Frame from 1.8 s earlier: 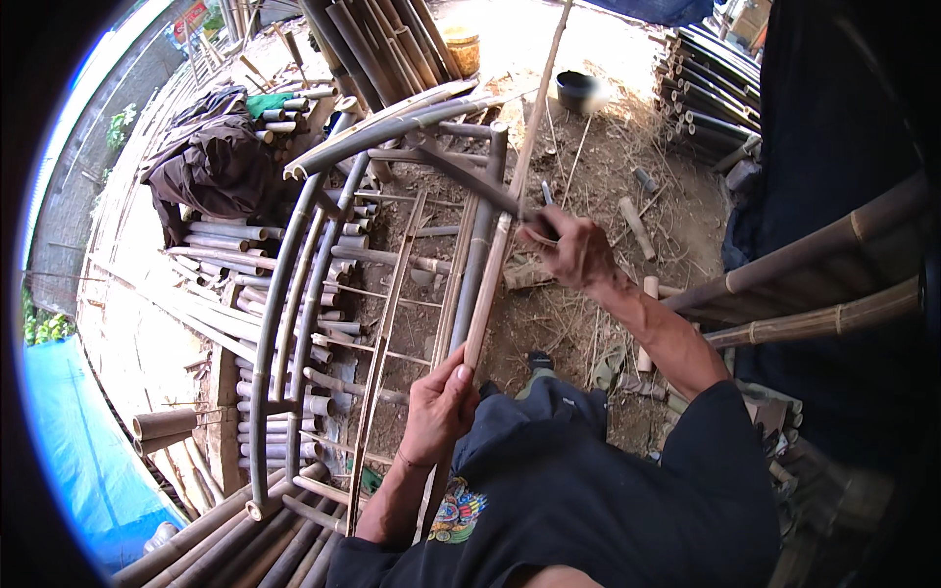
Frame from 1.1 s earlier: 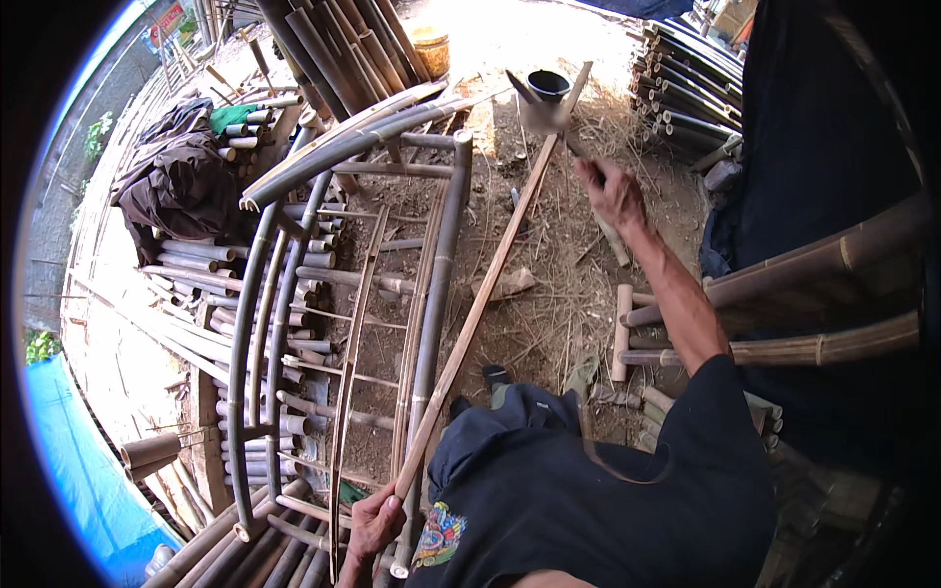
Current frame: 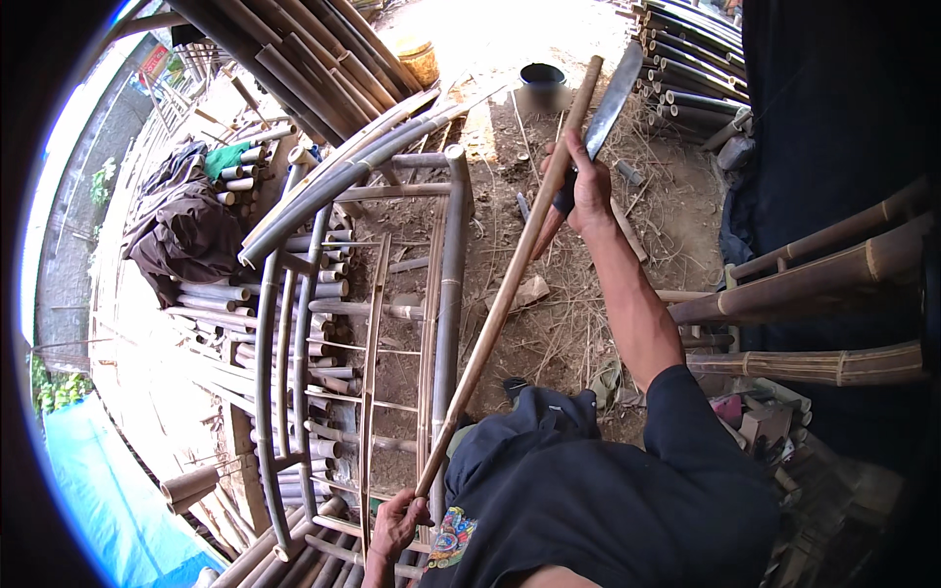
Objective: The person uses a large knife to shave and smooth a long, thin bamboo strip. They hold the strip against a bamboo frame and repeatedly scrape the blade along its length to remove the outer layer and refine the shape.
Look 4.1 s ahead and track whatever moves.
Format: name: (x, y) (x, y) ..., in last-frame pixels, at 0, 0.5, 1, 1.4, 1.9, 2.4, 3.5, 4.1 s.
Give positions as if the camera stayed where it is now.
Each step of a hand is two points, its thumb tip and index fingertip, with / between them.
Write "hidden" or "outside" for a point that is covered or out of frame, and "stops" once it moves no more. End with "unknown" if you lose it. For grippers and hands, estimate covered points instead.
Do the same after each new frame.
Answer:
large knife with wooden handle: (591, 144) (458, 177) (451, 270) (507, 179) (520, 231) (589, 151) (453, 290) (565, 145)
long thin bamboo strip: (493, 326) (435, 338) (439, 374) (461, 385) (453, 352) (451, 372) (451, 359) (489, 356)
left hand: (424, 501)/(427, 501) (441, 343)/(455, 327) (446, 397)/(436, 365) (456, 429)/(451, 397) (457, 357)/(472, 347) (395, 451)/(423, 454) (444, 414)/(455, 412) (445, 491)/(452, 485)
right hand: (568, 135)/(553, 150) (467, 214)/(486, 228) (471, 290)/(505, 270) (526, 210)/(550, 217) (503, 257)/(501, 267) (562, 148)/(557, 162) (476, 323)/(508, 305) (585, 181)/(606, 186)

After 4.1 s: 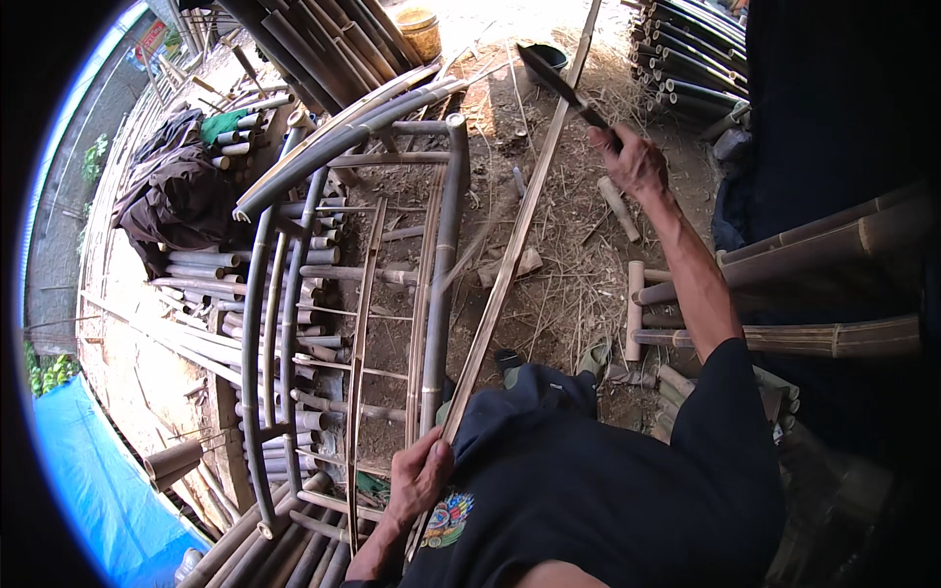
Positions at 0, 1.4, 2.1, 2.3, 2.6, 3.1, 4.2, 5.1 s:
large knife with wooden handle: (576, 103) (517, 133) (507, 205) (564, 141) (548, 119) (537, 166) (510, 290) (509, 289)
long thin bamboo strip: (496, 301) (469, 295) (470, 296) (482, 320) (483, 324) (486, 309) (485, 293) (492, 283)
left hand: (445, 444)/(452, 441) (458, 357)/(470, 349) (459, 351)/(466, 353) (454, 406)/(460, 402) (421, 406)/(465, 422) (489, 321)/(493, 341) (487, 290)/(489, 302) (495, 281)/(496, 292)
right hand: (595, 135)/(613, 146) (532, 157)/(563, 163) (513, 234)/(551, 219) (569, 161)/(601, 170) (573, 155)/(595, 167) (562, 178)/(587, 167) (520, 302)/(524, 295) (513, 297)/(518, 298)

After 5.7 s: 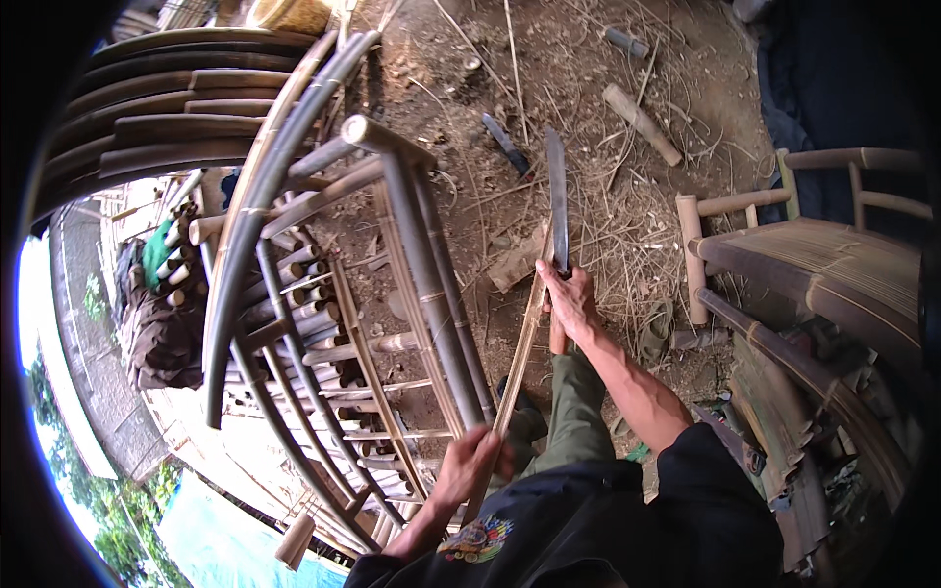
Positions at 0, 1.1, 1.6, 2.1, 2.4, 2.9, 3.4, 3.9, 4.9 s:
large knife with wooden handle: (559, 240) (377, 554) (378, 577) outside (407, 582) outside (807, 365) (440, 524) (385, 563)
long thin bamboo strip: (507, 400) outside outside outside outside outside outside outside (389, 556)
left hand: (496, 433)/(510, 437) outside outside outside outside outside outside unknown
right hand: (539, 261)/(545, 276) outside/(473, 541) outside/(477, 565) outside/(490, 579) outside/(535, 557) outside/(522, 569) (744, 443)/(718, 345) (403, 556)/(391, 500) (418, 583)/(428, 549)

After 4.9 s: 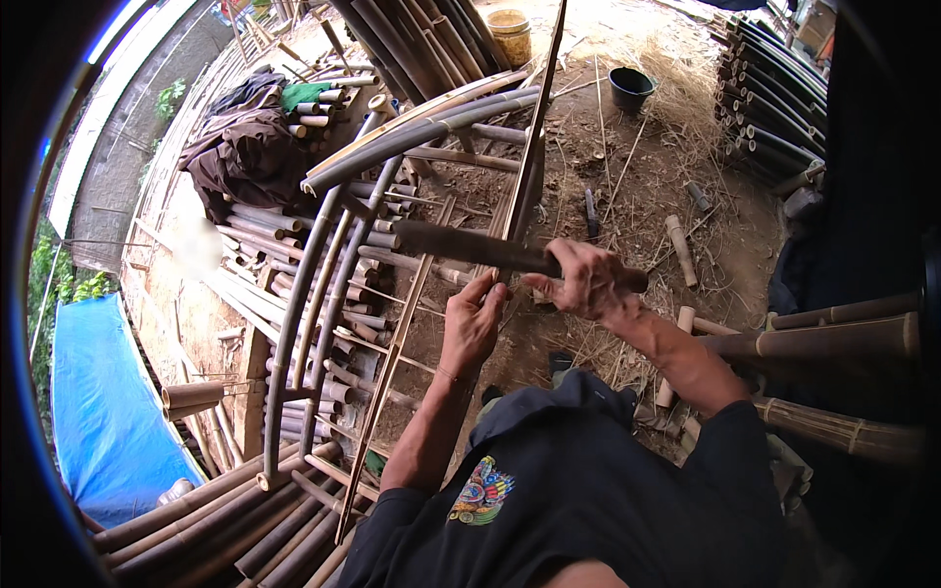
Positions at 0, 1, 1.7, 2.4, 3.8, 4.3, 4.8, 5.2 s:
large knife with wooden handle: (512, 256) (618, 138) (736, 61) (524, 237) (553, 202) (602, 167) (639, 156) (541, 234)
long thin bamboo strip: (497, 272) (520, 316) (542, 315) (511, 277) (509, 296) (524, 310) (543, 322) (507, 295)
left hand: (502, 286)/(504, 275) (467, 408)/(468, 393) (424, 458)/(426, 455) (504, 282)/(518, 271) (487, 324)/(511, 302) (483, 361)/(517, 347) (478, 407)/(507, 398) (490, 323)/(514, 312)
right hand: (527, 280)/(555, 254) (639, 161)/(650, 170) (747, 90)/(756, 110) (548, 263)/(572, 258) (582, 242)/(603, 234) (609, 191)/(636, 200) (650, 188)/(663, 196) (572, 269)/(595, 267)

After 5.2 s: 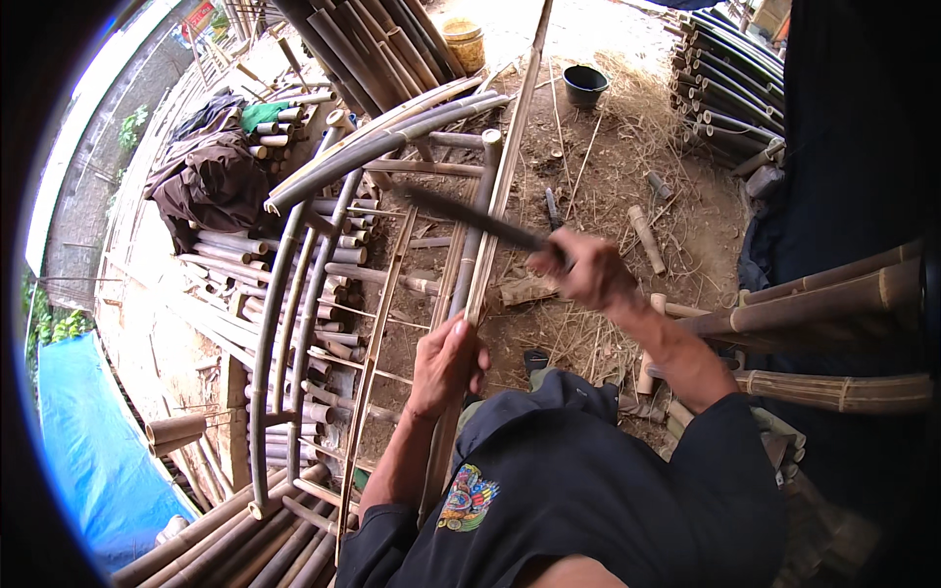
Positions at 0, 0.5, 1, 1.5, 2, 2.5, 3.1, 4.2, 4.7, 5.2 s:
large knife with wooden handle: (506, 231) (595, 120) (515, 221) (529, 274) (628, 137) (566, 154) (708, 146) (488, 283) (533, 189) (579, 145)
long thin bamboo strip: (476, 294) (518, 306) (495, 305) (500, 312) (529, 289) (511, 292) (359, 339) (469, 299) (481, 320) (495, 321)
left hand: (462, 323)/(485, 310) (485, 373)/(501, 354) (484, 354)/(493, 372) (463, 416)/(469, 434) (452, 442)/(446, 432) (484, 427)/(484, 403) (365, 351)/(381, 353) (474, 324)/(473, 315) (461, 396)/(459, 375) (447, 427)/(448, 402)
right hand: (539, 261)/(562, 258) (600, 160)/(617, 179) (540, 250)/(567, 238) (569, 225)/(588, 213) (602, 136)/(602, 149) (538, 172)/(537, 181) (694, 173)/(701, 175) (505, 285)/(530, 265) (549, 227)/(569, 230) (586, 193)/(603, 196)

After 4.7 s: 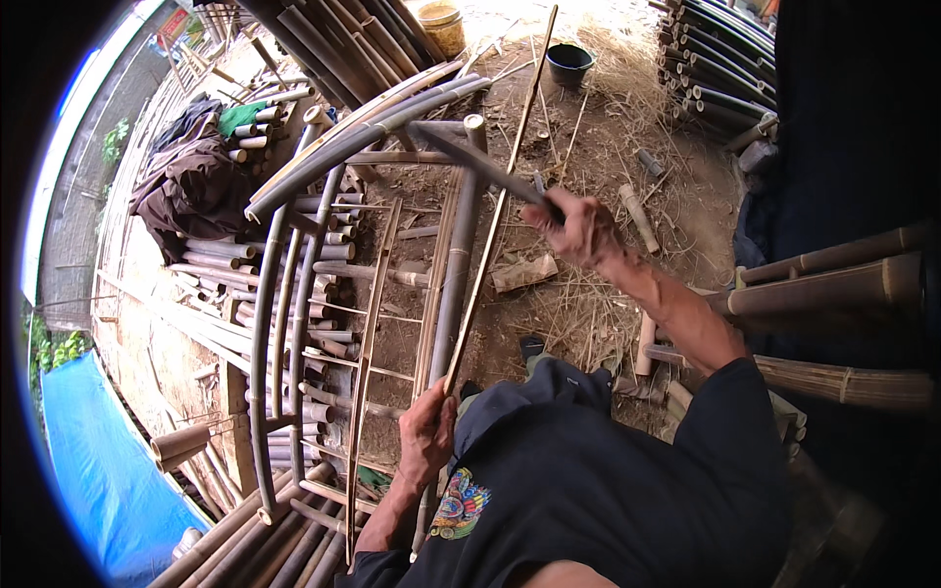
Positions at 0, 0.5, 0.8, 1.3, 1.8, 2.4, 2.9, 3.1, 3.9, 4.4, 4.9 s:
large knife with wooden handle: (512, 184) (559, 133) (583, 121) (599, 105) (468, 273) (571, 122) (619, 130) (714, 110) (490, 210) (516, 159) (480, 298)
long thin bamboo strip: (466, 323) (480, 323) (481, 330) (444, 330) (464, 305) (490, 320) (503, 320) (517, 334) (476, 301) (485, 328) (472, 314)
left hand: (451, 403)/(447, 381) (439, 433)/(438, 409) (438, 443)/(437, 418) (428, 385)/(435, 368) (459, 325)/(468, 304) (451, 416)/(462, 391) (448, 441)/(459, 416) (432, 475)/(449, 457) (476, 323)/(491, 321) (481, 372)/(494, 366) (470, 331)/(488, 346)
right hand: (530, 226)/(552, 224) (568, 185)/(587, 186) (596, 160)/(615, 160) (611, 131)/(623, 151) (504, 268)/(521, 255) (583, 167)/(592, 182) (621, 148)/(629, 162) (697, 93)/(700, 121) (512, 238)/(542, 235) (554, 185)/(582, 195) (494, 311)/(526, 285)

